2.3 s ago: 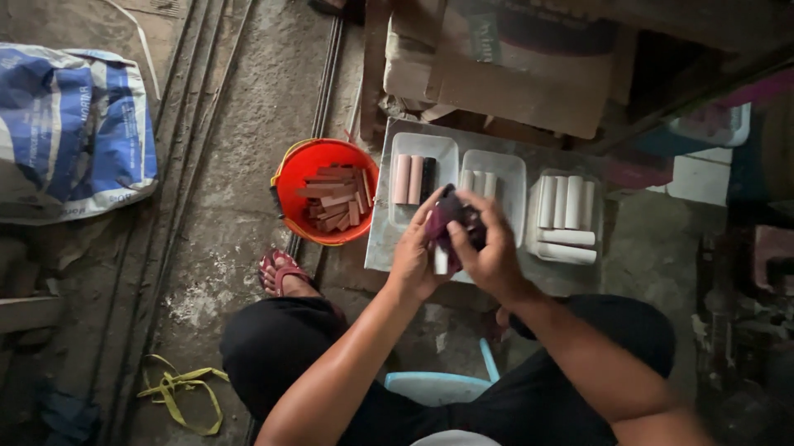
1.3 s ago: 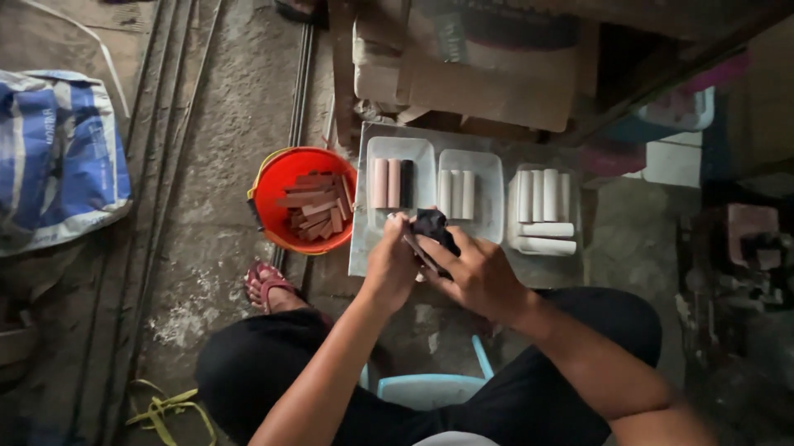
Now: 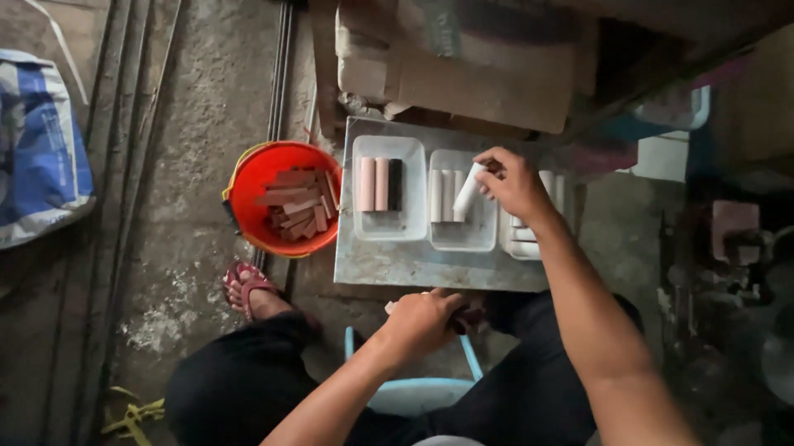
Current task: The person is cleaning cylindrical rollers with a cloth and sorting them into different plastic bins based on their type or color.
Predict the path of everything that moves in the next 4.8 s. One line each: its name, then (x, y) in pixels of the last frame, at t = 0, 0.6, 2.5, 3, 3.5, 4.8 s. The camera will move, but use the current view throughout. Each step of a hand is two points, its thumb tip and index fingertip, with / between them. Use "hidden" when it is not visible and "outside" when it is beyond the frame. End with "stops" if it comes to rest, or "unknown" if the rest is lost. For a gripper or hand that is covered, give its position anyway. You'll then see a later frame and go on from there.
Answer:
dark purple cleaning cloth: (462, 317) (455, 311) (409, 317) (420, 307) (415, 314) (407, 332)
white roller: (469, 190) (448, 192) (456, 188) stops
left hand: (451, 330)/(455, 305) (442, 331)/(446, 308) (578, 330)/(566, 310) unknown
right hand: (480, 175)/(478, 158) (456, 178)/(452, 164) (426, 325)/(420, 321) (435, 320)/(420, 313) (430, 322)/(414, 314) (431, 358)/(414, 336)

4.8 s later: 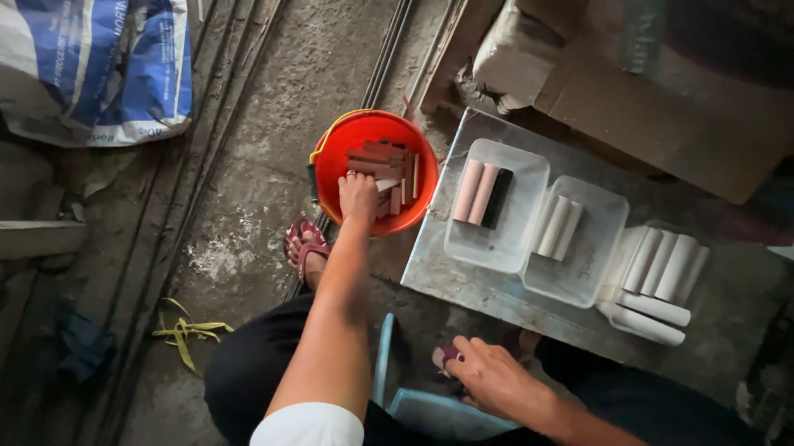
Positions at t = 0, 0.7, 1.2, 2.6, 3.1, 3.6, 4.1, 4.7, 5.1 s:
dark purple cleaning cloth: (449, 363) (459, 369) (537, 344) (484, 366) (492, 355) (503, 332) (494, 338) (505, 366) (528, 327)
maroon roller: hidden (383, 195) (435, 260) (478, 290) (481, 301) (477, 316) (474, 307) (460, 274) (482, 292)
left hand: (369, 185)/(369, 185) (383, 199)/(382, 200) (426, 240)/(459, 210) (421, 254)/(497, 254) (426, 262)/(506, 259) (435, 260)/(513, 262) (426, 255)/(503, 258) (447, 245)/(479, 224) (478, 267)/(499, 238)
right hand: (467, 399)/(456, 372) (476, 385)/(459, 373) (517, 363)/(536, 311) (463, 378)/(466, 334) (474, 354)/(484, 329) (493, 342)/(504, 309) (472, 362)/(485, 313) (485, 378)/(484, 353) (514, 317)/(518, 297)

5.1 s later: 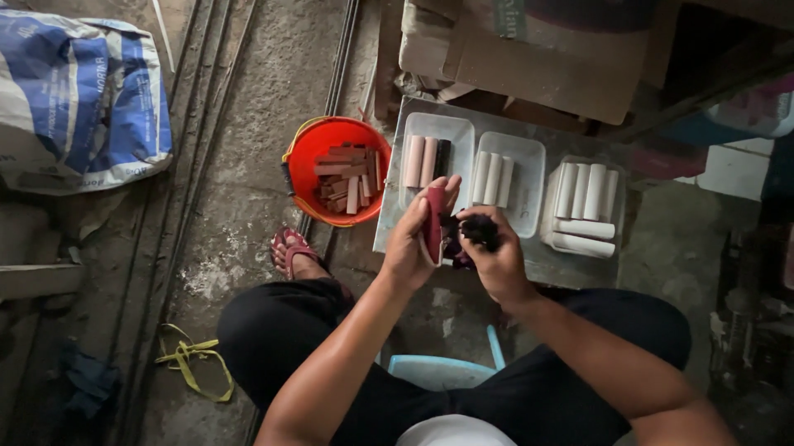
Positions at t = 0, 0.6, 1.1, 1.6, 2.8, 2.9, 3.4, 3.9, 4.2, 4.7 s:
dark purple cleaning cloth: (470, 235) (468, 251) (476, 263) (479, 275) (455, 273) (454, 272) (443, 260) (436, 252) (443, 253) (449, 262)
maroon roller: (434, 223) (459, 224) (504, 188) (485, 185) (468, 212) (468, 213) (441, 252) (463, 228) (431, 249) (470, 205)
left hand: (425, 200)/(440, 178) (437, 217)/(452, 204) (492, 277)/(475, 259) (489, 288)/(469, 277) (458, 247)/(464, 236) (457, 246)/(463, 231) (409, 218)/(409, 188) (413, 212)/(397, 177) (415, 219)/(400, 181) (440, 238)/(437, 211)
right hand: (459, 231)/(457, 212) (450, 229)/(457, 226) (499, 191)/(511, 178) (479, 203)/(472, 197) (459, 261)/(463, 182) (458, 259)/(463, 183) (446, 290)/(441, 201) (496, 249)/(445, 190) (438, 301)/(435, 202) (464, 252)/(472, 176)

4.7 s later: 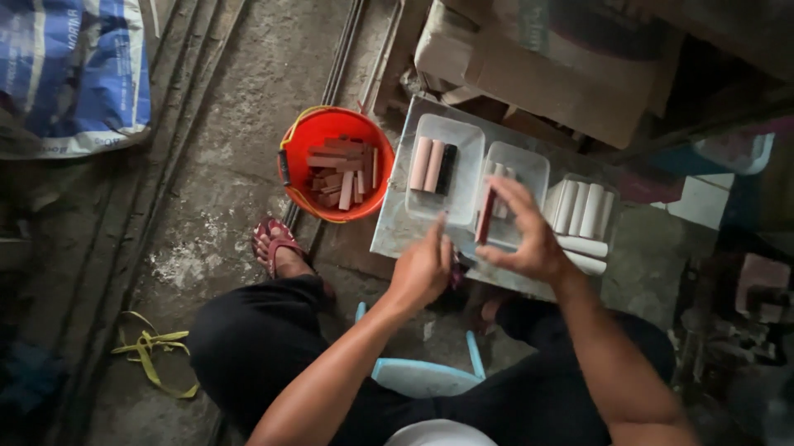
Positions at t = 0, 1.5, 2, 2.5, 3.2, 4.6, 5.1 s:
dark purple cleaning cloth: (455, 269) (455, 287) (420, 315) (428, 316) (426, 321) (452, 316) (495, 282)
maroon roller: (485, 214) (451, 169) stops
yellow roller: hidden hidden hidden hidden (368, 158) (391, 185) (448, 265)
left hand: (449, 244)/(446, 216) (446, 255)/(437, 227) (390, 246)/(373, 232) (364, 174)/(364, 177) (370, 168)/(362, 167) (404, 189)/(393, 180) (460, 274)/(457, 231)
right hand: (475, 261)/(489, 185) (460, 216)/(461, 186) (425, 328)/(414, 317) (420, 348)/(420, 338) (430, 344)/(419, 341) (458, 320)/(436, 297) (497, 294)/(491, 247)

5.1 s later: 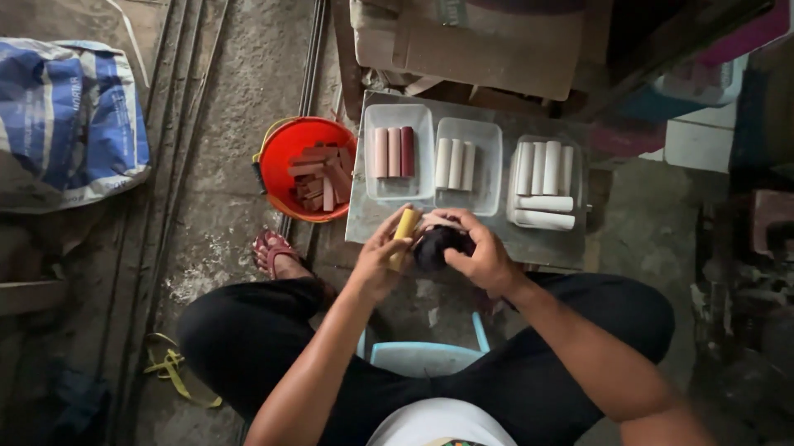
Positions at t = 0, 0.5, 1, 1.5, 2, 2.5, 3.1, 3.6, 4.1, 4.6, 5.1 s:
dark purple cleaning cloth: (440, 243) (422, 242) (413, 250) (401, 265) (402, 268) (454, 209) (420, 239) (420, 232) (408, 267) (422, 268) (426, 264)
yellow roller: (402, 237) (406, 239) (397, 234) (403, 235) (405, 236) (412, 248) (399, 248) (414, 262) (370, 233) (417, 234) (427, 232)
left hand: (412, 243)/(408, 205) (363, 216)/(411, 205) (363, 222)/(415, 214) (360, 223)/(409, 213) (364, 220)/(410, 213) (405, 227)/(415, 208) (395, 227)/(416, 234) (406, 227)/(432, 234) (341, 207)/(365, 210) (413, 222)/(421, 220) (415, 228)/(425, 234)
right hand: (442, 253)/(432, 212) (414, 255)/(425, 213) (401, 256)/(402, 240) (387, 272)/(388, 255) (387, 271)/(389, 256) (448, 198)/(456, 183) (408, 234)/(415, 217) (412, 231)/(418, 212) (404, 268)/(394, 257) (406, 249)/(412, 249) (408, 248)/(434, 188)

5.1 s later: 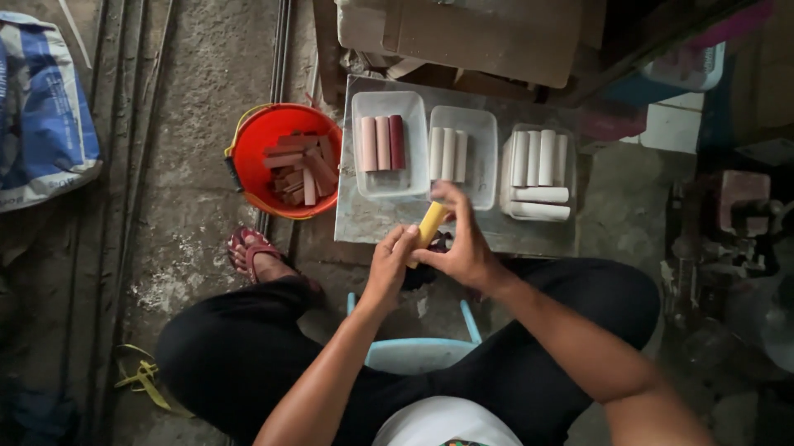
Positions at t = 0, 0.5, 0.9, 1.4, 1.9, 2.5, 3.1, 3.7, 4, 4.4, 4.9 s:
dark purple cleaning cloth: (424, 264) (432, 252) (427, 247) (424, 243) (418, 247) (420, 248) (406, 265) (383, 307) (388, 305) (394, 296) (441, 352)
yellow roller: (426, 232) (422, 236) (426, 235) (411, 154) (371, 143) stops
brown roller: hidden hidden hidden hidden hidden hidden hidden hidden hidden (293, 159) (309, 166)
left hand: (412, 226)/(422, 232) (413, 228)/(415, 230) (418, 231)/(420, 232) (408, 226)/(413, 229) (405, 228)/(410, 229) (401, 227)/(409, 231) (389, 253)/(397, 261) (304, 168)/(303, 174) (322, 171)/(304, 173) (298, 159)/(298, 163) (299, 148)/(313, 145)
right hand: (407, 250)/(433, 185) (419, 273)/(416, 217) (426, 275)/(422, 198) (410, 197)/(403, 138) (374, 176)/(365, 135) (376, 150)/(373, 124) (406, 287)/(384, 265) (400, 308)/(372, 311) (399, 309)/(375, 308) (418, 307)/(382, 304) (454, 357)/(418, 337)

